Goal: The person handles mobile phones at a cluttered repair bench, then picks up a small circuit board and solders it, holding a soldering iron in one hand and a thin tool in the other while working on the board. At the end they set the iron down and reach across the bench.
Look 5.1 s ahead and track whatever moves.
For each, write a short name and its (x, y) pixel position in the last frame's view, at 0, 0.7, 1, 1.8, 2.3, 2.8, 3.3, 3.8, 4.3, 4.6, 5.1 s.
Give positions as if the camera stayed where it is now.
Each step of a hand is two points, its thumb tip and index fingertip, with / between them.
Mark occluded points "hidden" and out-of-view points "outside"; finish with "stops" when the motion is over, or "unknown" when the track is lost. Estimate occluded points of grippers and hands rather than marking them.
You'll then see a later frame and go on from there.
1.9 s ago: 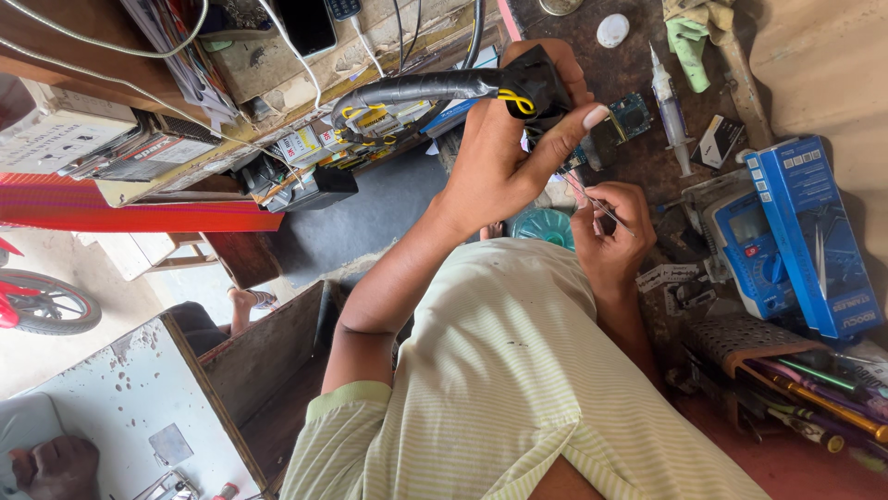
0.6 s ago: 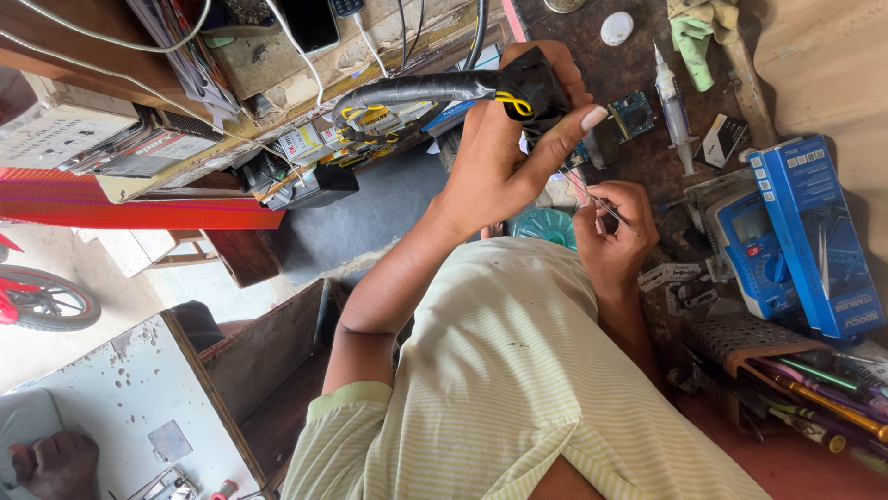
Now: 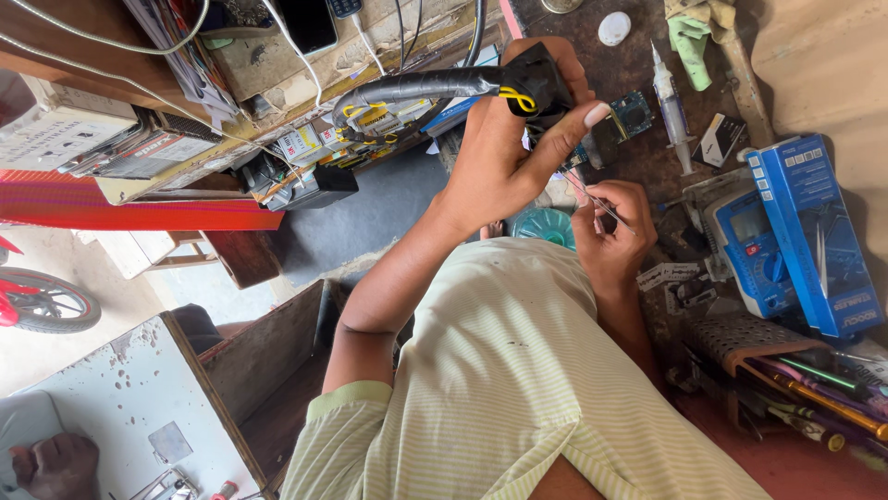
left hand: (596, 115)/(577, 81) (592, 119)/(573, 80) (590, 120)/(572, 83) (594, 119)/(578, 87) (595, 119)/(579, 87) (592, 120)/(576, 88) (590, 122)/(572, 87) (586, 127)/(568, 94) stops

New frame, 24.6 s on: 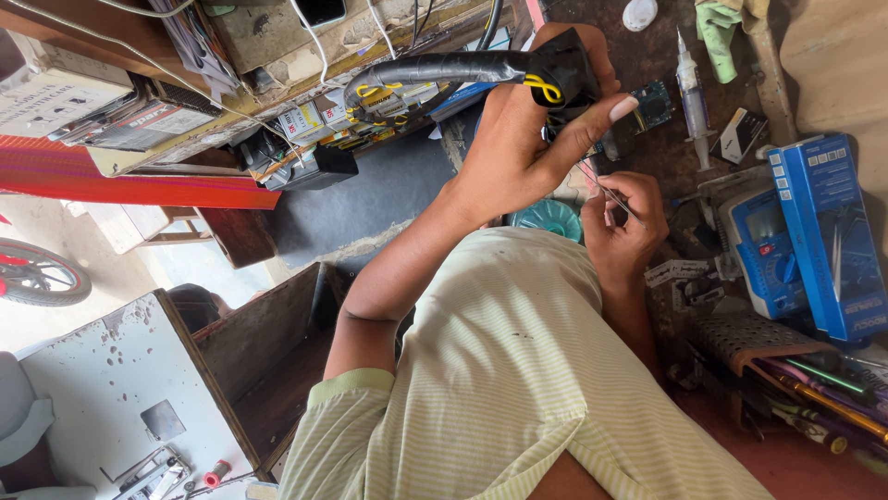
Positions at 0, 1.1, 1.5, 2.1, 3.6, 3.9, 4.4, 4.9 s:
black taped hot-air soldering gun: (563, 75) (561, 75) (561, 75) (561, 75) (557, 79) (557, 79) (556, 79) (517, 106)
left hand: (619, 110)/(605, 81) (617, 110)/(605, 78) (618, 110)/(604, 77) (620, 109)/(605, 75) (615, 114)/(598, 78) (616, 115)/(603, 75) (615, 115)/(599, 80) (576, 133)/(555, 107)

